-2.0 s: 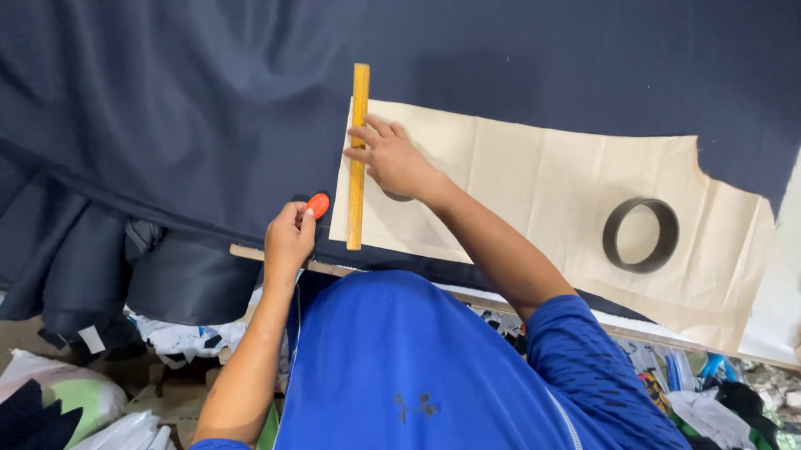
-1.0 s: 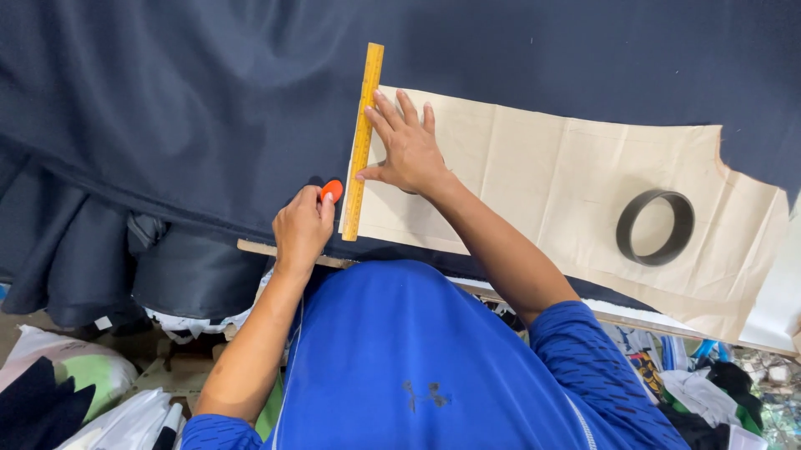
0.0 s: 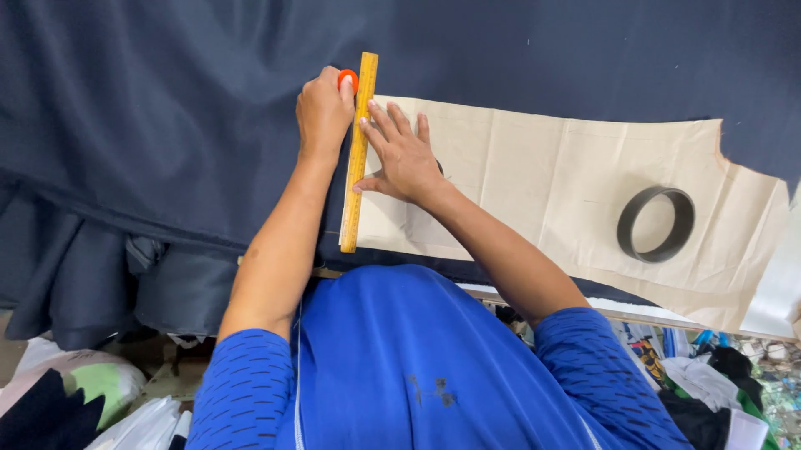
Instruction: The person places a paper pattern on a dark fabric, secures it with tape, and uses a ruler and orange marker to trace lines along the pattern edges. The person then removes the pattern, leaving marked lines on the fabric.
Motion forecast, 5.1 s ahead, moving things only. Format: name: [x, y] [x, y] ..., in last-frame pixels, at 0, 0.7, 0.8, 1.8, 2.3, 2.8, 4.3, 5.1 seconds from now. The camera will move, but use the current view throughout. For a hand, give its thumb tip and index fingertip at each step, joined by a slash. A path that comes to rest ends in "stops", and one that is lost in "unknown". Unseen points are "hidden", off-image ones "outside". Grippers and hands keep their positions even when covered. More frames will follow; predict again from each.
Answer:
yellow wooden ruler: [359, 153] [356, 156] [358, 157] [418, 132] [443, 131] [443, 131] [440, 121] [450, 125]
orange tailor's chalk: [348, 80] [287, 290] [288, 280] [400, 232] [470, 212] [538, 90] [406, 97] [470, 85]
left hand: [344, 79]/[339, 91] [284, 299]/[288, 300] [282, 289]/[285, 292] [390, 236]/[390, 230] [457, 216]/[461, 207] [463, 177]/[454, 151] [452, 162]/[451, 136] [452, 166]/[452, 141]
right hand: [349, 192]/[364, 122] [372, 144]/[359, 132] [368, 133]/[357, 134] [478, 153]/[474, 138] [476, 217]/[465, 200] [546, 97]/[543, 83] [407, 88]/[405, 92] [480, 79]/[475, 60]

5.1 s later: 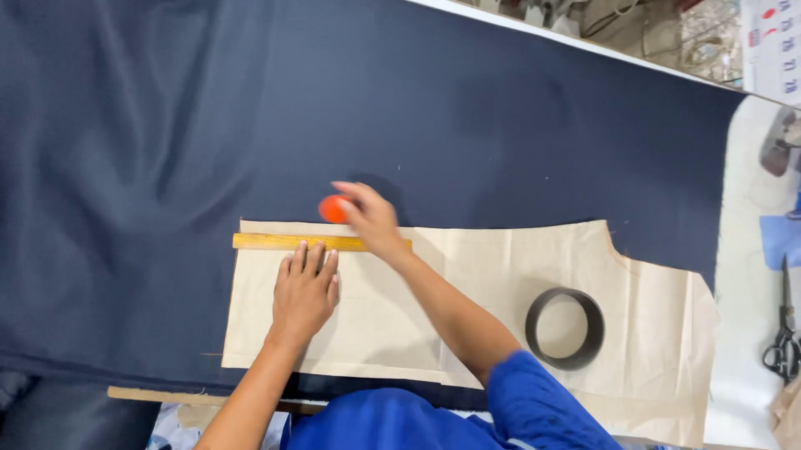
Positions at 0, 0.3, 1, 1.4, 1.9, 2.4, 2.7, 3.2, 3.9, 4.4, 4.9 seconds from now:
yellow wooden ruler: [322, 244] [346, 246] [447, 260] [422, 246] [425, 244] [427, 242] [453, 244] [447, 248] [490, 252] [495, 252] [514, 253]
orange tailor's chalk: [333, 209] [469, 311] [371, 210] [364, 213] [370, 225] [442, 229] [437, 223] [470, 232] [460, 229] [493, 231] [489, 229]
left hand: [334, 280]/[335, 256] [357, 278]/[359, 256] [362, 218]/[363, 214] [355, 214]/[352, 209] [362, 226]/[358, 224] [440, 223]/[421, 219] [435, 220]/[418, 213] [467, 228]/[450, 222] [453, 229]/[449, 228] [489, 234]/[482, 232] [483, 231]/[476, 228]
right hand: [341, 204]/[336, 188] [477, 306]/[476, 293] [431, 269]/[450, 257] [403, 246]/[444, 241] [403, 245]/[441, 242] [403, 250]/[444, 243] [433, 245]/[468, 246] [427, 251]/[464, 250] [470, 255]/[505, 252] [475, 257]/[508, 254] [504, 260]/[528, 253]

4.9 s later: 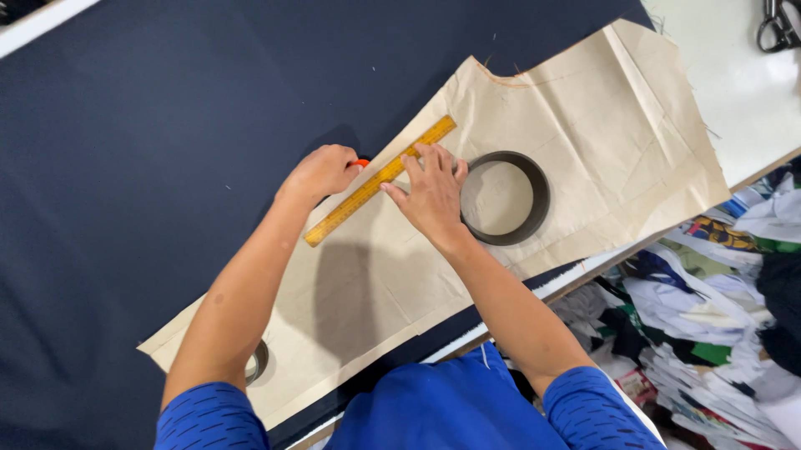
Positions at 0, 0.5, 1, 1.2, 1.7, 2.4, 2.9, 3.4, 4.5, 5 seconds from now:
yellow wooden ruler: [380, 181] [387, 172] [391, 171] [402, 163] [420, 146] [422, 147] [426, 148] [423, 149] [427, 150] [433, 145]
orange tailor's chalk: [362, 162] [355, 168] [392, 142] [391, 137] [394, 140] [420, 118] [431, 114] [435, 105] [428, 108] [425, 109]
left hand: [355, 171]/[352, 171] [345, 172]/[332, 179] [383, 142]/[365, 153] [382, 138]/[364, 148] [390, 141]/[375, 149] [415, 124]/[410, 130] [430, 120]/[424, 122] [430, 112]/[427, 113] [422, 114]/[419, 117] [420, 117]/[417, 120]
right hand: [386, 188]/[404, 161] [396, 178]/[408, 158] [397, 177]/[411, 156] [407, 169]/[419, 145] [424, 156]/[439, 133] [431, 152]/[445, 130] [434, 151]/[447, 132] [432, 151]/[444, 130] [431, 154]/[444, 133] [441, 159]/[446, 132]

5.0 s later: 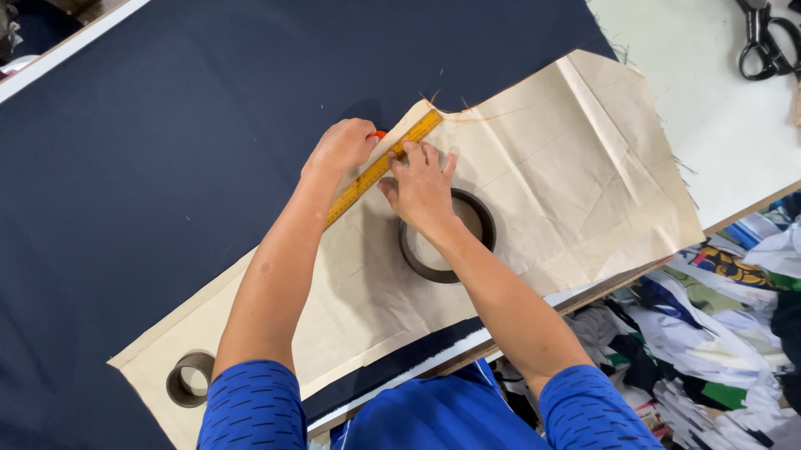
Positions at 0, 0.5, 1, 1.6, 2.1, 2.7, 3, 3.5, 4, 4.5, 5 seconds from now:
yellow wooden ruler: [377, 172] [376, 172] [377, 173] [377, 177] [374, 181] [386, 170] [393, 164] [392, 165] [393, 163] [387, 163] [381, 142]
orange tailor's chalk: [378, 135] [379, 133] [379, 133] [383, 135] [380, 138] [394, 123] [395, 123] [414, 103] [422, 97] [297, 119] [166, 406]
left hand: [372, 143]/[372, 145] [373, 142]/[372, 145] [375, 140]/[373, 143] [377, 140]/[375, 144] [374, 141]/[369, 146] [387, 128]/[384, 131] [387, 127]/[385, 130] [406, 103]/[387, 115] [415, 94]/[403, 107] [285, 125]/[294, 127] [156, 411]/[170, 413]
right hand: [383, 186]/[392, 160] [385, 188]/[392, 158] [384, 185]/[391, 156] [384, 184]/[392, 157] [383, 186]/[392, 156] [394, 165]/[403, 146] [402, 162]/[411, 139] [403, 164]/[412, 138] [408, 153]/[414, 138] [430, 137]/[416, 129] [426, 120]/[428, 113]

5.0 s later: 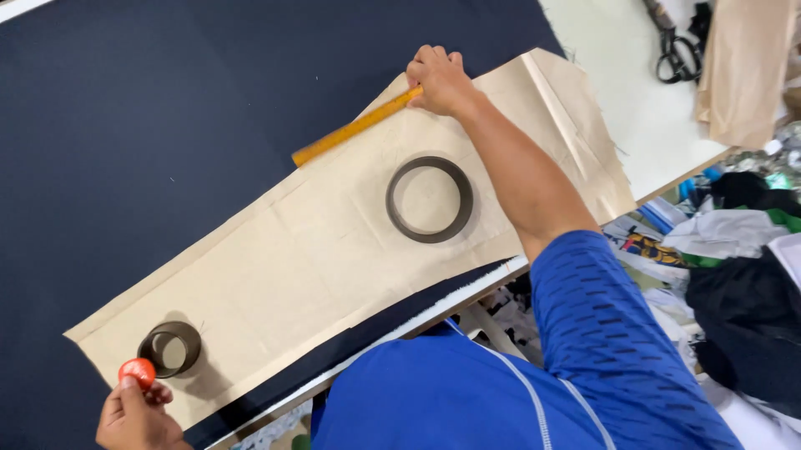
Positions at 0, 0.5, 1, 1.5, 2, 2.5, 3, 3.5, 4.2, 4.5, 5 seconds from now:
yellow wooden ruler: [363, 124] [485, 155] [661, 116] [640, 62] stops
orange tailor's chalk: [138, 373] [128, 400] [266, 300] [457, 233] [424, 239] [384, 278] [408, 261] [525, 171] [611, 29] stops
beige paper trouser pattern: [357, 238] [357, 238] [357, 238] [357, 238] [361, 210] [303, 224] [349, 231] [365, 234] [356, 233] stops
left hand: [126, 378]/[142, 380] [142, 383]/[151, 380] [256, 305]/[263, 307] [454, 236]/[455, 240] [420, 241]/[419, 240] [378, 281]/[382, 282] [405, 267]/[409, 265] [530, 170]/[525, 169] [517, 114]/[504, 96] [398, 218]/[370, 225] [393, 215]/[371, 215]
right hand: [412, 96]/[413, 91] [522, 199]/[524, 190] [632, 173]/[642, 186] [663, 131]/[659, 134] [596, 183]/[588, 169] [470, 289]/[454, 265] [596, 217]/[583, 199] [623, 179]/[615, 170] [621, 167]/[607, 155] [620, 161]/[604, 153] [600, 159]/[599, 164]

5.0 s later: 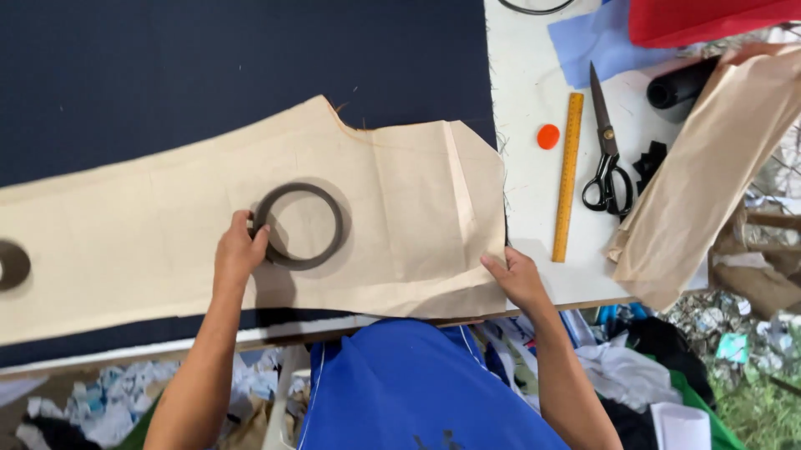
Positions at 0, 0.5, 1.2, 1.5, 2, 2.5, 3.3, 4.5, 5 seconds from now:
large dark ring weight: [298, 225] [397, 83] [408, 53] stops
small dark ring weight: [9, 265] [9, 265] [9, 265] [9, 265] [20, 263] [150, 143] [326, 39] stops
beige paper trouser pattern: [213, 231] [213, 231] [213, 231] [213, 231] [213, 231] [213, 231] [221, 225] [177, 69] outside
left hand: [270, 226]/[253, 217] [361, 81]/[349, 71] [179, 212]/[171, 196] [31, 283]/[16, 277] [31, 269]/outside [170, 158]/[120, 115] [121, 149]/[102, 130] unknown
right hand: [484, 257]/[488, 261] [482, 252]/[488, 259] [483, 255]/[482, 260] [487, 254]/[491, 262] [483, 252]/[496, 260] [478, 253]/[488, 263] [485, 253]/[489, 262] [465, 90]/[463, 101] outside

